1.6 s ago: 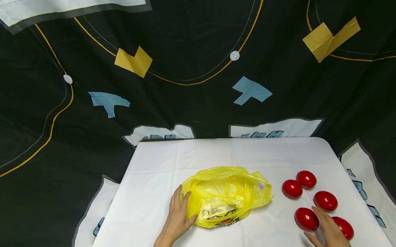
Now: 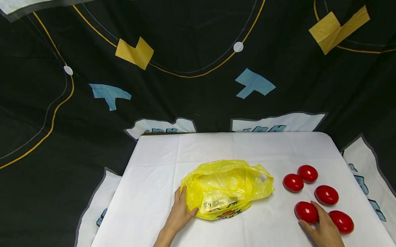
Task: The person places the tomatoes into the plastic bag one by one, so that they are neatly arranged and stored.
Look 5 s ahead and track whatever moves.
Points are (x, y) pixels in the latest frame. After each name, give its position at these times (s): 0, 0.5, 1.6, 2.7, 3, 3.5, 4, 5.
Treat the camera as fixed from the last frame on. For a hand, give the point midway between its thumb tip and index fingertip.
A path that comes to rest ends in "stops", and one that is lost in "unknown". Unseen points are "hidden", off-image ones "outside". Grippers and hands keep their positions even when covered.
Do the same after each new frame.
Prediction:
red tomato: (307, 213) (306, 213) (294, 208) (251, 202) (237, 198) (224, 199) (215, 200) (211, 202)
right hand: (299, 212) (297, 213) (286, 207) (243, 200) (230, 197) (218, 196) (209, 198) (204, 200)

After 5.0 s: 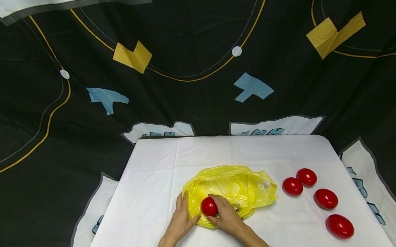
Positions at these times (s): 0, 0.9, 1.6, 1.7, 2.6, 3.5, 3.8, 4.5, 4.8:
right hand: (203, 204) (204, 205) (214, 200) (217, 200) (278, 206) (334, 226) stops

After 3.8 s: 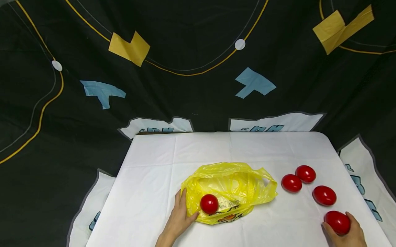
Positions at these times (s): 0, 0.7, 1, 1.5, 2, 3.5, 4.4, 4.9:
red tomato: (337, 222) (338, 223) (338, 223) (340, 221) (324, 212) (235, 194) (228, 202) (227, 204)
right hand: (330, 221) (331, 222) (331, 222) (331, 220) (314, 209) (227, 193) (220, 200) (219, 202)

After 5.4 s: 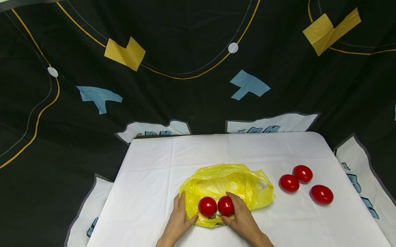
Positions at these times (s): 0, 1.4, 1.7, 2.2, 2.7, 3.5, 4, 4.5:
red tomato: (322, 195) (322, 195) (322, 195) (321, 194) (321, 195) (321, 195) (323, 192) (310, 190)
right hand: (218, 203) (303, 197) (317, 194) (317, 192) (316, 192) (316, 193) (318, 189) (304, 187)

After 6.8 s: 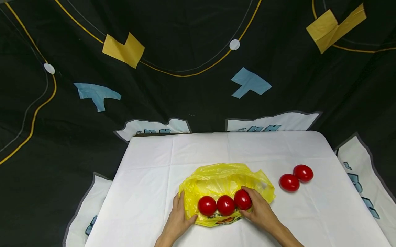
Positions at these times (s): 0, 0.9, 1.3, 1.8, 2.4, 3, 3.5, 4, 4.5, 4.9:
right hand: (235, 197) (234, 198) (235, 197) (244, 195) (271, 188) (287, 187) (287, 184) (284, 182) stops

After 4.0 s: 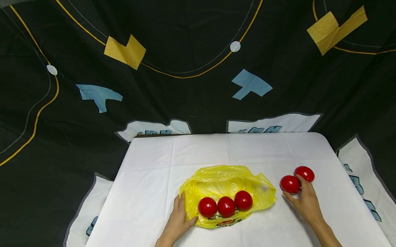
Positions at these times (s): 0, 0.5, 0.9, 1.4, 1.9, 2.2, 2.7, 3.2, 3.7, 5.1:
red tomato: (290, 185) (290, 184) (290, 184) (290, 185) (291, 185) (291, 186) (290, 187) (293, 188) (293, 187) (250, 187)
right hand: (285, 184) (285, 183) (285, 184) (285, 184) (286, 185) (285, 185) (285, 187) (288, 188) (288, 187) (244, 186)

